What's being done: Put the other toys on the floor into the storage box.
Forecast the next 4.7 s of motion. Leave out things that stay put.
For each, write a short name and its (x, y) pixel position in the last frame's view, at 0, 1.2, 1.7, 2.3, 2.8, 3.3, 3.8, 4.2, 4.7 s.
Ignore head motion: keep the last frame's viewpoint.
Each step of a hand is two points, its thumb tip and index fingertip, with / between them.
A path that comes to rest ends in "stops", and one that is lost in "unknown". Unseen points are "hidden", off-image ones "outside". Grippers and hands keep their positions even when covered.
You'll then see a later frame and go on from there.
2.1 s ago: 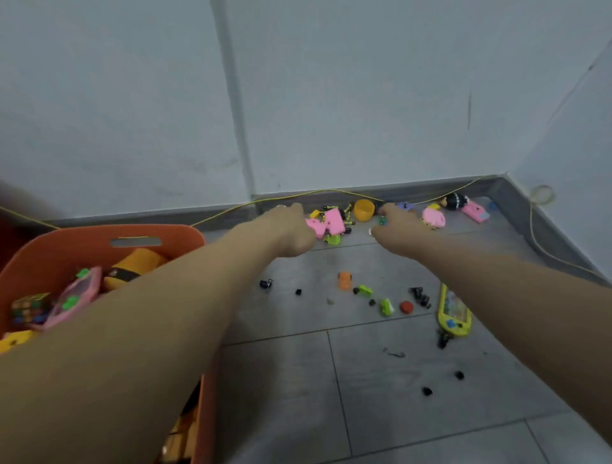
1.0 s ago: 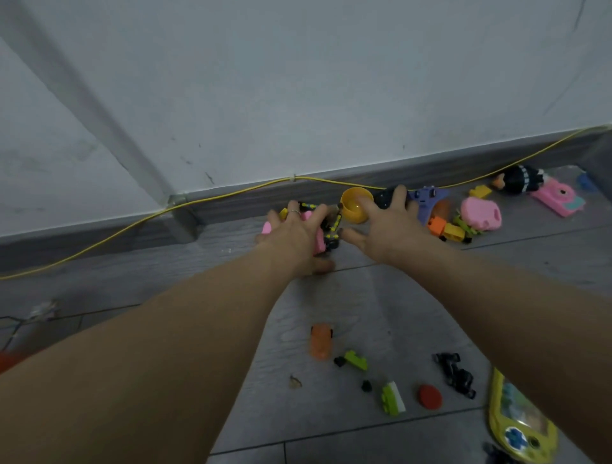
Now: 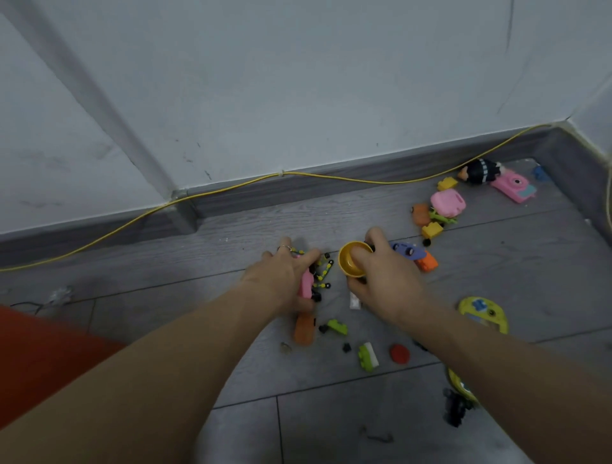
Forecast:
yellow handheld water game: (478, 340) (478, 340) (478, 340) (478, 340) (424, 335) (409, 342) (405, 344) (405, 341) (439, 367)
small yellow-orange cup: (355, 258) outside outside hidden hidden hidden hidden hidden hidden
pink plastic toy pieces: (306, 282) outside hidden hidden hidden hidden hidden hidden hidden
purple toy plane: (409, 252) outside hidden hidden hidden hidden hidden hidden hidden
lime green toy car: (287, 252) (287, 252) (287, 252) hidden hidden hidden (340, 333) (337, 337) (343, 339)
small white block: (355, 300) hidden (354, 314) stops
green and white toy truck: (368, 357) (368, 357) (368, 357) (368, 357) (368, 357) (368, 357) (364, 354) (352, 354) (350, 349)
small lime green toy piece: (337, 327) (337, 327) (337, 327) (337, 327) (338, 327) (345, 351) hidden hidden hidden
left hand: (310, 305)/(315, 254) outside outside (365, 362)/(316, 278) (362, 380)/(330, 312) (365, 387)/(337, 342) (376, 362)/(359, 321) (354, 358)/(345, 325) (359, 356)/(337, 316)
right hand: (349, 276)/(363, 269) outside (18, 238)/(65, 241) (466, 342)/(483, 321) (392, 357)/(423, 321) (395, 363)/(438, 313) (392, 387)/(431, 310) (380, 374)/(432, 312) (436, 390)/(468, 314)

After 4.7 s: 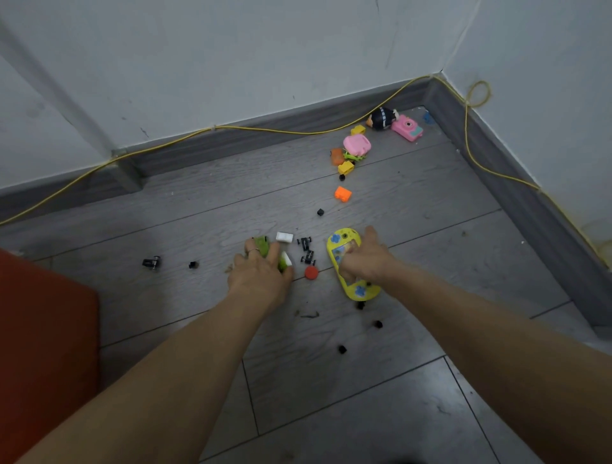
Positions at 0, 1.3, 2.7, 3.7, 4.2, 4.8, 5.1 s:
yellow handheld water game: (352, 265) (353, 301) (370, 270) (349, 269) (102, 170) outside outside
small red disc: (311, 273) (311, 273) (322, 278) (108, 200) outside hidden hidden
green and white toy truck: (284, 261) (338, 267) hidden hidden hidden hidden hidden
small lime green toy piece: hidden (309, 310) (323, 285) (132, 241) outside hidden hidden
left hand: (290, 264)/(273, 239) (317, 284)/(298, 250) (329, 323)/(327, 293) (292, 284)/(296, 270) outside outside outside
right hand: (347, 276)/(371, 224) (336, 305)/(351, 289) (359, 281)/(351, 265) (336, 282)/(330, 270) (65, 190)/(74, 168) outside (62, 189)/(112, 200)

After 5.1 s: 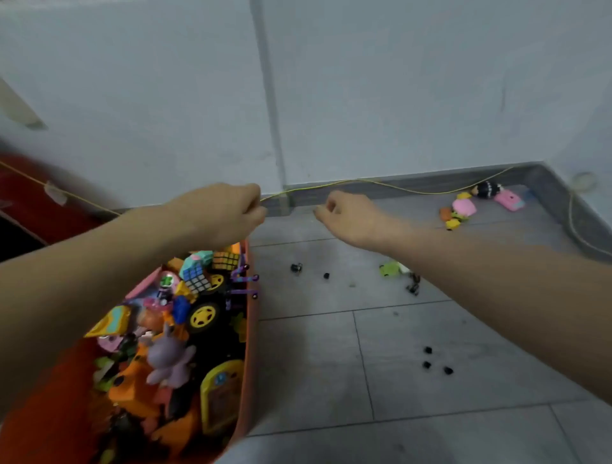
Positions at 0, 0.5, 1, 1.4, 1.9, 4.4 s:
doll in black dress: (486, 189) (486, 189) (486, 189) (474, 189) (456, 207) hidden
rounded pink toy: (464, 206) (464, 206) (464, 206) (456, 211) (456, 222) outside
left hand: (265, 206)/(249, 214) (435, 269)/(415, 224) (469, 244)/(465, 197) (459, 236)/(459, 211) (460, 265)/(459, 217) (159, 270)/(149, 250)
right hand: (316, 206)/(329, 216) (456, 242)/(469, 230) (493, 199)/(502, 185) (463, 185)/(466, 186) (445, 207)/(453, 207) (175, 260)/(188, 271)

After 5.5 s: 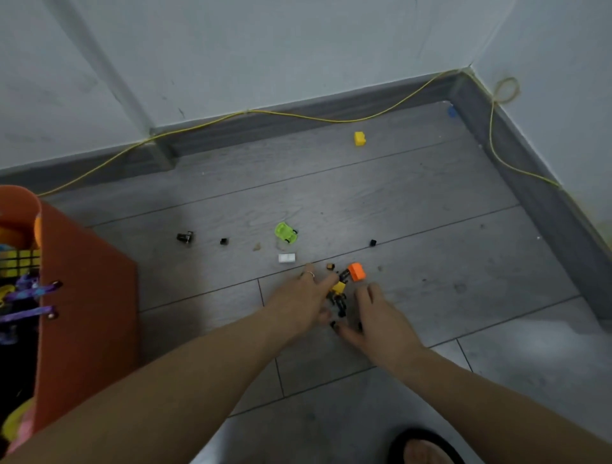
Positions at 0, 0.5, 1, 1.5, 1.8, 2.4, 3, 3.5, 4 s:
bright orange block: (357, 272) (357, 272) (357, 272) (357, 272) (357, 272) (358, 269) (384, 261) (377, 272) (370, 284)
yellow block: (338, 287) (338, 287) (338, 287) (338, 287) (338, 287) (338, 287) (350, 285) (354, 278) (359, 270)
black toy wheel chassis: (340, 292) (340, 292) (340, 292) (340, 292) (340, 292) (340, 292) (340, 292) (343, 270) (346, 271)
left hand: (329, 309)/(335, 275) (318, 277)/(313, 271) (339, 317)/(328, 281) (337, 309)/(341, 285) (322, 298)/(329, 284) (339, 297)/(339, 299) (347, 304)/(344, 295) (316, 261)/(312, 267) (300, 255)/(284, 248)
right hand: (338, 323)/(353, 297) (341, 334)/(336, 310) (356, 285)/(356, 281) (356, 230)/(366, 245) (369, 247)/(363, 255) (350, 269)/(354, 257) (376, 251)/(372, 259) (339, 279)/(355, 276) (354, 255)/(359, 272)

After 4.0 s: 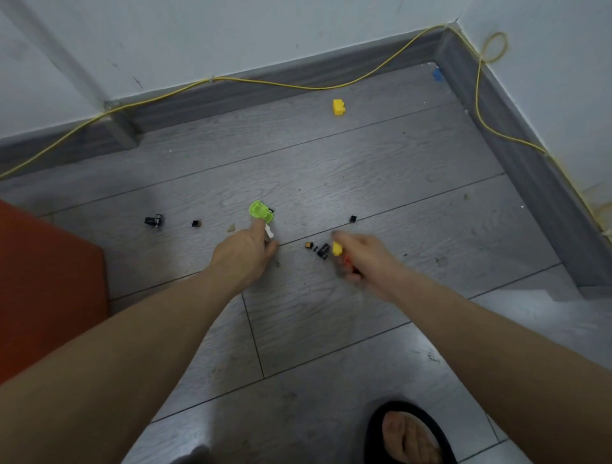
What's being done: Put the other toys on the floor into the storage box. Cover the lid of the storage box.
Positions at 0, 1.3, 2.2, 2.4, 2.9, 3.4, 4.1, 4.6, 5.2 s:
bright orange block: (348, 262) hidden hidden hidden outside stops
yellow block: (337, 249) hidden (62, 140) outside hidden hidden hidden hidden hidden
yellow block: (338, 107) (338, 107) (338, 107) (338, 107) (338, 107) (338, 107) (334, 110) (314, 130) (282, 182)
small white block: (269, 232) hidden outside hidden hidden hidden hidden hidden hidden
black toy wheel chassis: (323, 251) (325, 249) (4, 103) outside hidden hidden hidden hidden hidden
small black wheel assembly: (153, 221) (153, 221) (153, 221) (153, 221) (153, 221) hidden hidden (182, 227) hidden
left hand: (277, 236)/(260, 229) (319, 244)/(320, 229) outside outside outside (199, 160)/(197, 145) (206, 197)/(185, 174) (194, 230)/(175, 212) (195, 224)/(197, 210)
right hand: (331, 233)/(336, 251) (333, 244)/(332, 236) (26, 113)/(40, 128) outside outside (278, 133)/(288, 115) (320, 125)/(333, 125) (300, 145)/(306, 144) (267, 178)/(270, 173)

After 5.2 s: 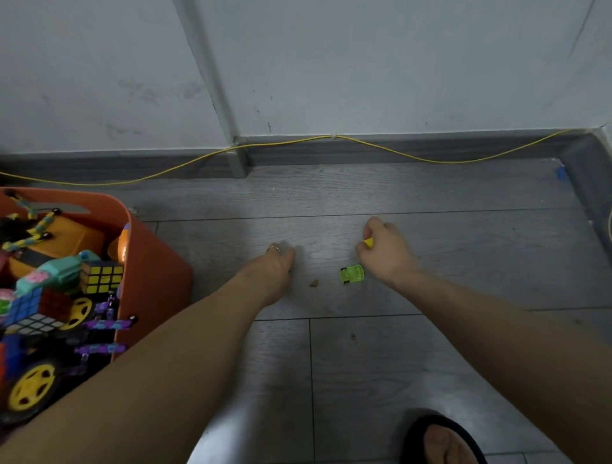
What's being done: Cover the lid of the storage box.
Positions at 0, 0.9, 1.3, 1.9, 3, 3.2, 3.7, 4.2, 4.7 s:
orange storage box: (72, 287) (72, 287) (72, 287) (72, 287) (318, 249) (305, 248) (302, 264) (340, 238) (340, 238)
yellow block: (368, 243) (307, 210) outside (320, 326) stops
lime green toy car: (352, 274) (293, 220) outside (355, 248) (355, 248) (355, 248) (355, 248) hidden hidden
left hand: (281, 269)/(285, 253) (273, 199)/(262, 220) outside outside (233, 164)/(199, 143) (169, 237)/(171, 257) (124, 221)/(132, 221) outside outside
right hand: (362, 243)/(366, 238) (287, 212)/(288, 223) outside (116, 209)/(155, 186) (476, 215)/(467, 204) (455, 184)/(459, 190) (463, 295)/(485, 293) outside/(5, 259) (4, 387)/(49, 348)

